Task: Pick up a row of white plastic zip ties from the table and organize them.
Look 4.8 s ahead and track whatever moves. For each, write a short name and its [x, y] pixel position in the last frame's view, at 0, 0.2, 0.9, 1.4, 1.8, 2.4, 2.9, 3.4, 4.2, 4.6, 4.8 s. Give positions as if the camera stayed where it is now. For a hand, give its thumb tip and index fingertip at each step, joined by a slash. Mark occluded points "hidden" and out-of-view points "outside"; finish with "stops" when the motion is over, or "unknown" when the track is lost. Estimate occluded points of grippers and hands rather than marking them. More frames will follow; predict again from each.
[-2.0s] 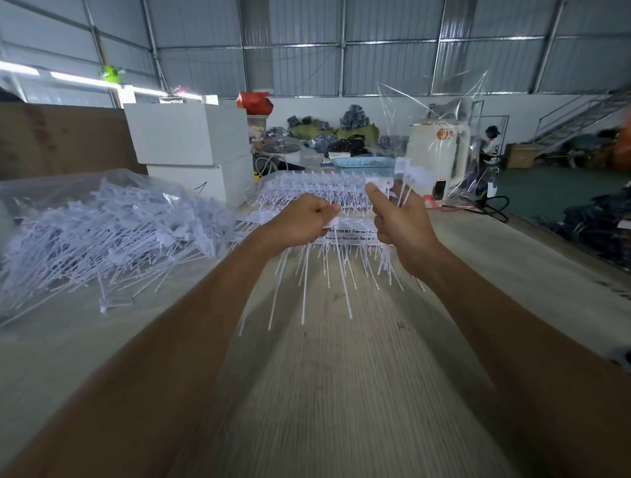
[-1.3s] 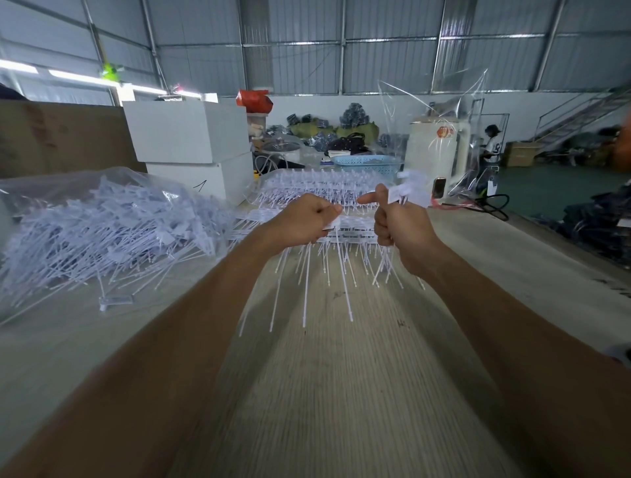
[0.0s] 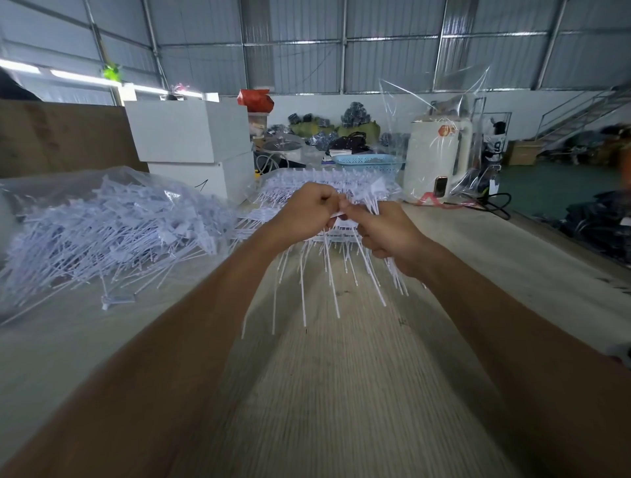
row of white zip ties: [341, 219] [342, 216] [349, 205] [349, 203] [348, 208] [347, 209] [350, 211] [357, 205] [355, 211] [357, 221] [358, 220]
left hand: [339, 196]/[332, 218] [334, 204]/[341, 208] [343, 190]/[338, 212] [338, 196]/[327, 211] [336, 199]/[320, 214] [331, 200]/[315, 221] [337, 207]/[341, 211] [345, 186]/[340, 210] [342, 211]/[330, 221] [339, 227]/[330, 236] [344, 222]/[335, 235]
right hand: [342, 197]/[344, 220] [337, 216]/[337, 241] [358, 192]/[374, 209] [356, 193]/[365, 221] [356, 201]/[354, 218] [366, 204]/[368, 207] [343, 207]/[340, 229] [360, 188]/[356, 205] [357, 208]/[355, 223] [356, 222]/[365, 242] [358, 219]/[365, 238]

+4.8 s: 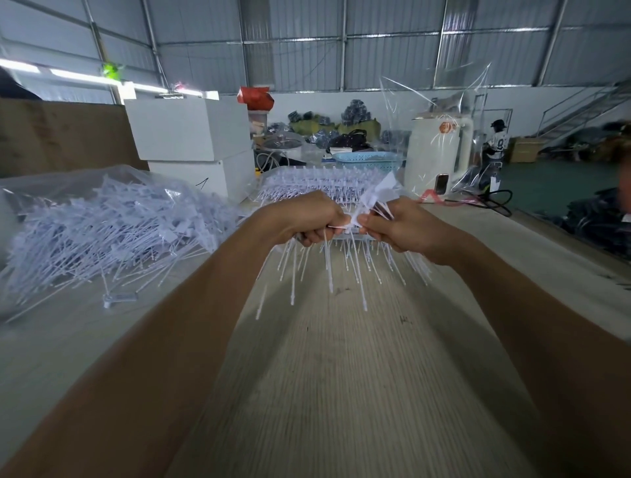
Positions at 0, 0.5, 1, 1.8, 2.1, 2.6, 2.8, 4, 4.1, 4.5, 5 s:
row of white zip ties: [359, 217] [347, 210] [339, 214] [355, 203] [360, 200] [364, 196] [365, 195] [345, 197] [344, 200] [345, 210] [382, 190]
left hand: [345, 220]/[336, 232] [334, 219]/[325, 227] [335, 201]/[329, 220] [342, 195]/[331, 207] [344, 190]/[329, 208] [333, 201]/[328, 207] [332, 207]/[332, 212] [324, 211]/[327, 219] [317, 217]/[323, 218] [322, 214]/[312, 218] [343, 204]/[345, 209]
right hand: [359, 216]/[366, 235] [362, 211]/[359, 209] [385, 209]/[379, 222] [354, 197]/[349, 217] [356, 198]/[354, 213] [355, 196]/[350, 209] [351, 197]/[348, 211] [357, 202]/[350, 198] [359, 207]/[353, 200] [371, 213]/[365, 210] [367, 185]/[362, 199]

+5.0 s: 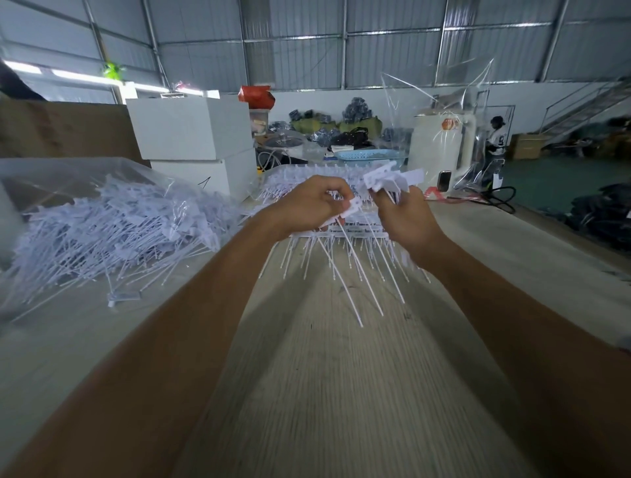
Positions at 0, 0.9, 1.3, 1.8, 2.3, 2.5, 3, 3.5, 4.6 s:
row of white zip ties: [385, 187] [377, 183] [358, 186] [354, 191] [380, 182] [389, 188] [396, 195] [396, 190] [370, 195]
left hand: [345, 201]/[348, 206] [349, 176]/[334, 206] [331, 199]/[325, 208] [327, 205]/[328, 212] [340, 191]/[321, 212] [347, 183]/[341, 216] [355, 214]/[355, 203] [360, 179]/[361, 191] [331, 201]/[344, 191]
right hand: [370, 183]/[365, 196] [351, 179]/[361, 203] [350, 196]/[345, 197] [358, 201]/[348, 188] [383, 193]/[376, 184] [380, 195]/[377, 213] [363, 189]/[367, 212] [367, 186]/[370, 200] [347, 197]/[346, 210]

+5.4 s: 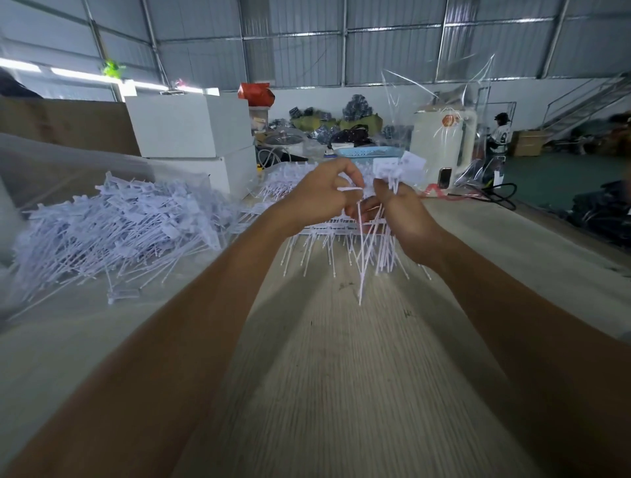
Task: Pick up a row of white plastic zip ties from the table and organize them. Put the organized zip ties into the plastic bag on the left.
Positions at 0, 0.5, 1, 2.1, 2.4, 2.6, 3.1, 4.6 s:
row of white zip ties: [386, 197] [392, 195] [409, 190] [232, 189] [130, 229] [113, 217] [142, 186] hidden
left hand: [356, 192]/[357, 187] [373, 190]/[358, 163] [404, 223]/[397, 251] [225, 239]/[228, 268] [153, 274]/[186, 266] [130, 241]/[145, 246] [145, 202]/[145, 198] [310, 194]/[314, 187]
right hand: [373, 179]/[356, 203] [376, 167]/[374, 189] [373, 161]/[395, 174] [215, 200]/[221, 184] [138, 250]/[145, 232] [145, 279]/[143, 249] [192, 289]/[178, 274] [388, 224]/[378, 222]

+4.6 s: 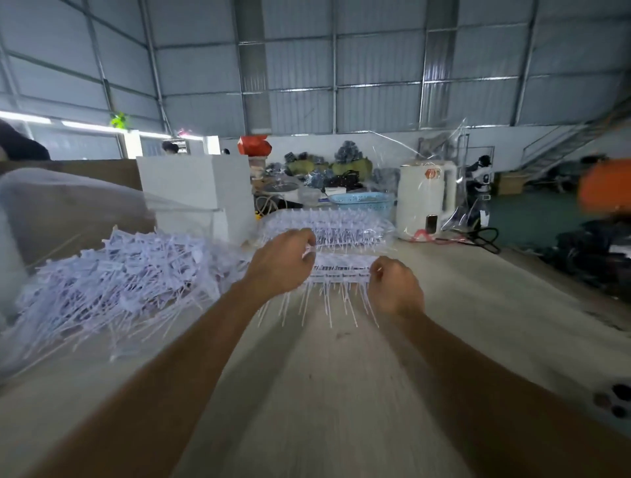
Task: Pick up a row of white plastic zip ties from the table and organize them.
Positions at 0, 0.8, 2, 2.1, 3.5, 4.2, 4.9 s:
row of white zip ties: [327, 283] [327, 277] [337, 249] [331, 251] [330, 271] [320, 264] [324, 280]
left hand: [309, 248]/[313, 241] [308, 295]/[321, 278] [342, 253]/[343, 239] [338, 256]/[342, 241] [361, 240]/[362, 259] [345, 239]/[337, 247] [359, 251]/[368, 250]
right hand: [382, 273]/[373, 271] [411, 284]/[407, 275] [427, 235]/[419, 239] [417, 243]/[412, 242] [382, 259]/[387, 250] [363, 245]/[367, 245] [386, 244]/[382, 241]

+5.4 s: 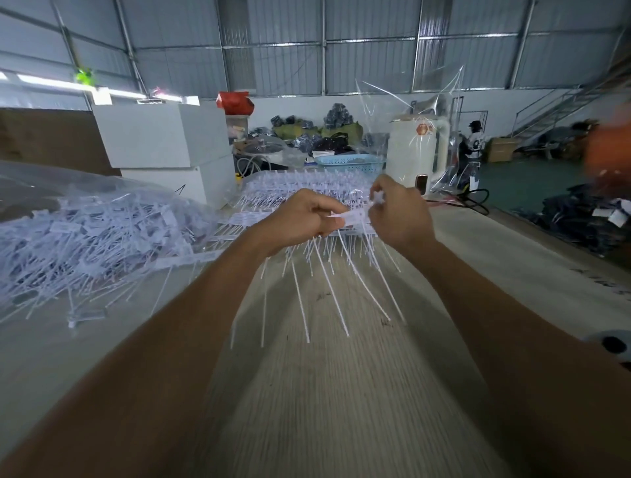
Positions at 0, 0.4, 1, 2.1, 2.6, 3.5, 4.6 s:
row of white zip ties: [301, 241] [304, 247] [306, 246] [305, 245] [306, 243] [313, 259] [309, 244]
left hand: [340, 219]/[351, 216] [338, 221]/[356, 227] [333, 216]/[333, 234] [335, 216]/[334, 231] [342, 206]/[334, 227] [354, 241]/[349, 254] [344, 219]/[352, 213]
right hand: [379, 207]/[371, 199] [377, 219]/[362, 221] [356, 223]/[354, 223] [347, 236]/[357, 235] [352, 227]/[356, 241] [369, 189]/[358, 190] [378, 186]/[363, 194]

